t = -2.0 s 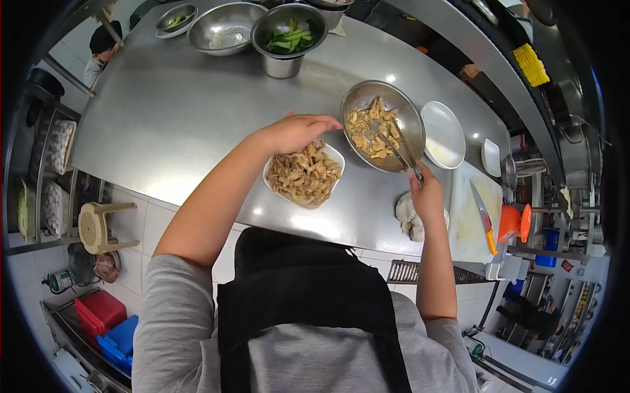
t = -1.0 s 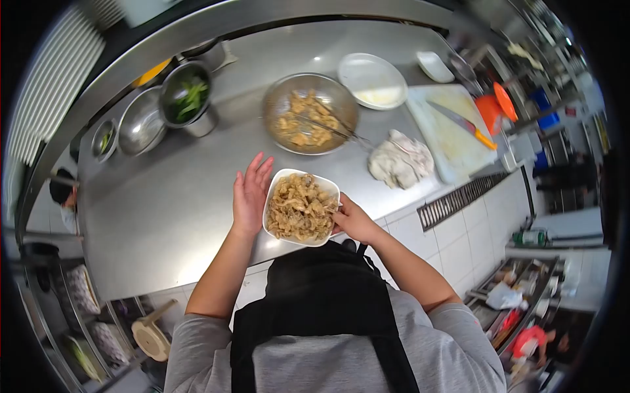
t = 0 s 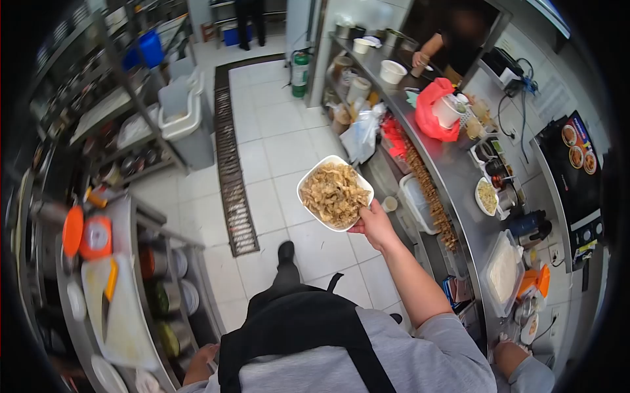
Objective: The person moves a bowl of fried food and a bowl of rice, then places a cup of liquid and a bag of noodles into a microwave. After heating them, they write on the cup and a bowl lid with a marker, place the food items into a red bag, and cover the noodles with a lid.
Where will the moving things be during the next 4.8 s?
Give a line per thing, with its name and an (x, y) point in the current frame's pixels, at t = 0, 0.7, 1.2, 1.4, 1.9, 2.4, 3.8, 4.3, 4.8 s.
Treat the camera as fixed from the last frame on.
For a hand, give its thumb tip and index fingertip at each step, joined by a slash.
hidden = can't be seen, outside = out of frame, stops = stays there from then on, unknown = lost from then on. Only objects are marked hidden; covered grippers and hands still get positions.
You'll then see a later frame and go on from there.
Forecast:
white bowl of fried food: (335, 194) (433, 98) (441, 69) (431, 65) (409, 86) (415, 88) stops
red plastic bag with food tubs: (440, 110) (440, 110) (426, 136) (453, 130) (443, 112) stops
white rice paddle: hidden hidden (510, 199) (510, 199) (510, 199) (510, 199) (514, 203) (492, 196) (490, 201)
left hand: (220, 343)/(218, 346) (394, 103)/(400, 96) (423, 107)/(425, 108) (422, 112)/(424, 116) (428, 72)/(438, 71) (400, 52)/(408, 50) (440, 123)/(448, 124) (486, 181)/(484, 182) (487, 177)/(485, 179)
right hand: (358, 206)/(356, 194) (449, 112)/(445, 110) (453, 82)/(453, 81) (441, 78)/(443, 80) (408, 98)/(412, 105) (412, 103)/(416, 111) (512, 210)/(515, 212) (503, 211)/(502, 198) (498, 215)/(501, 207)

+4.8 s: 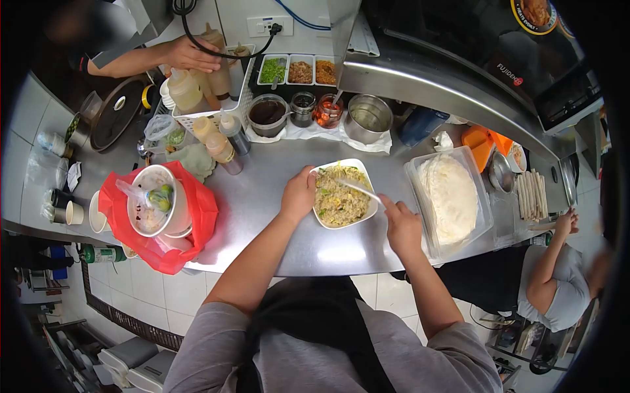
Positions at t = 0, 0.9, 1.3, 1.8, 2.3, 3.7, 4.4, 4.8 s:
white bowl of fried food: (130, 253) (130, 253) (130, 253) (130, 253) (130, 253) (99, 208) (107, 152) (107, 152)
white rice paddle: (354, 187) (350, 181) (341, 196) (329, 198) (388, 114) hidden hidden hidden
white bowl of fried rice: (343, 194) (327, 203) (320, 200) (308, 211) (281, 211) (86, 168) stops
left hand: (313, 170)/(313, 167) (324, 157)/(328, 152) (285, 201)/(293, 200) (297, 240)/(289, 221) (254, 248)/(249, 222) (75, 183)/(83, 186) (47, 221)/(39, 209) (120, 118)/(122, 114)
right hand: (389, 210)/(382, 191) (380, 214)/(375, 194) (362, 235)/(361, 212) (360, 234)/(353, 211) (401, 127)/(397, 108) (104, 213)/(111, 199) (109, 157)/(120, 151) (165, 134)/(170, 132)

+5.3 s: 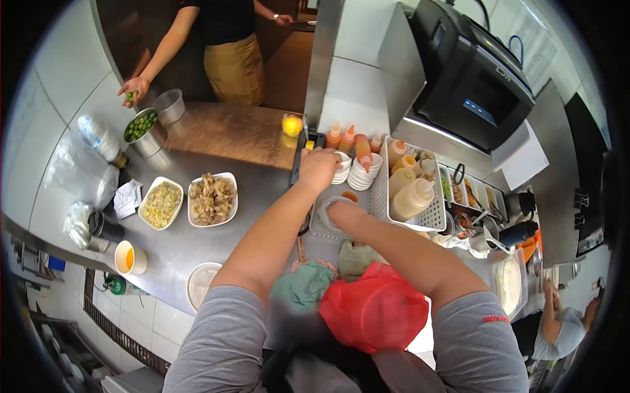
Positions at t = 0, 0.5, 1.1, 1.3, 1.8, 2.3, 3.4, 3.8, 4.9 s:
small white sauce dish: (341, 159) (289, 301) (295, 298) (329, 250) (333, 242) (310, 296) (274, 307) (247, 308) (234, 319)
small plastic bag of chopped chilies: (328, 213) (332, 216) (346, 205) (349, 208) (345, 213) stops
squeeze bottle of amber sauce: (411, 243) (411, 243) (411, 243) (411, 243) (411, 243) (411, 243) (426, 245) (468, 360) (306, 345)
left hand: (340, 162)/(338, 161) (286, 319)/(289, 313) (304, 312)/(283, 280) (335, 266)/(314, 228) (341, 258)/(330, 218) (319, 312)/(308, 274) (285, 321)/(271, 285) (253, 325)/(244, 286) (232, 334)/(234, 305)
right hand: (338, 216)/(335, 214) (337, 219)/(334, 214) (347, 203)/(346, 195) (352, 206)/(352, 198) (326, 243)/(321, 236) (421, 226)/(416, 213) (427, 254)/(445, 238) (494, 378)/(543, 344) (259, 344)/(242, 305)

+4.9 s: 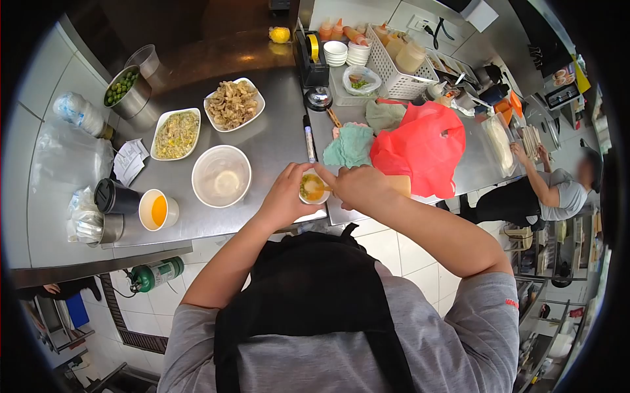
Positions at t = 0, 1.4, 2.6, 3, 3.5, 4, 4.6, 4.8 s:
small white sauce dish: (313, 188) (308, 160) (301, 156) (298, 158) (297, 154) (290, 138) (276, 133) (282, 128)
squeeze bottle of amber sauce: (386, 186) (420, 94) stops
squeeze bottle of dark sauce: (440, 93) (440, 93) (372, 156) (351, 151) (355, 155) (354, 151) (460, 91) hidden
left hand: (318, 204)/(313, 164) (332, 164)/(310, 133) (313, 168)/(294, 134) (307, 171)/(289, 138) (308, 165)/(290, 135) (307, 145)/(287, 119) (294, 138)/(267, 114) (303, 136)/(276, 111)
right hand: (347, 202)/(320, 163) (449, 73)/(451, 69) (341, 144)/(343, 136) (321, 164)/(329, 146) (325, 163)/(333, 149) (358, 123)/(349, 120) (462, 87)/(462, 85) (439, 94)/(438, 88)

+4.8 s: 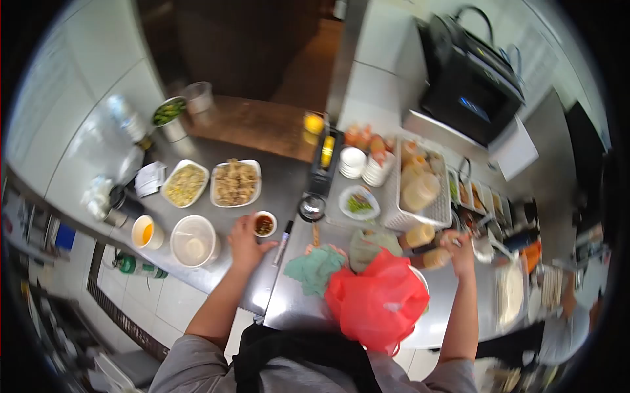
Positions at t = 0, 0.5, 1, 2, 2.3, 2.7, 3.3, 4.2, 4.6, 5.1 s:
small wooden marker stick: hidden hidden hidden hidden hidden (359, 341) (255, 202) (261, 184) (261, 184) hidden
paper cup of orange liquid: (147, 232) (147, 232) (147, 232) (147, 232) (147, 232) (147, 232) (147, 232) (152, 232) (171, 276) (304, 330)
left hand: (273, 241)/(256, 211) (321, 276)/(326, 259) (269, 301)/(290, 283) (211, 384)/(216, 375) (205, 389)/(209, 380) (203, 378)/(205, 368) (158, 292)/(159, 283) (159, 245)/(145, 238) (176, 283)/(160, 275) (285, 322)/(278, 316)
right hand: (443, 240)/(446, 231) (474, 251)/(482, 241) (317, 285)/(318, 277) (360, 336)/(359, 327) (373, 331)/(368, 327) (354, 348)/(347, 350) (259, 198)/(262, 200) (223, 264)/(231, 266) (320, 353)/(318, 354) (428, 339)/(426, 336)

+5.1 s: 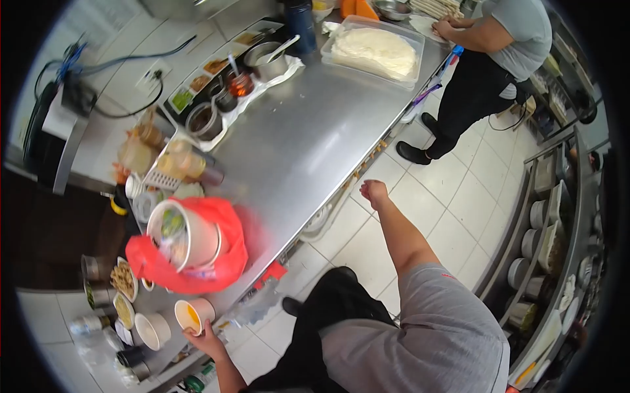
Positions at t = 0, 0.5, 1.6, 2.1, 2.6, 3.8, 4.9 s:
paper cup of orange liquid: (194, 315) (192, 313) (192, 313) (198, 317) (251, 326) (367, 99) (367, 99)
clear plastic bin: hidden (373, 158) (389, 147) stops
left hand: (206, 318)/(192, 320) (211, 303)/(187, 307) (210, 304)/(180, 321) (211, 323)/(207, 329) (277, 336)/(263, 346) (368, 165)/(315, 129) (532, 60)/(321, 127)
right hand: (364, 177)/(362, 177) (354, 142)/(347, 142) (395, 148)/(397, 140) (397, 159)/(397, 157) outside outside outside

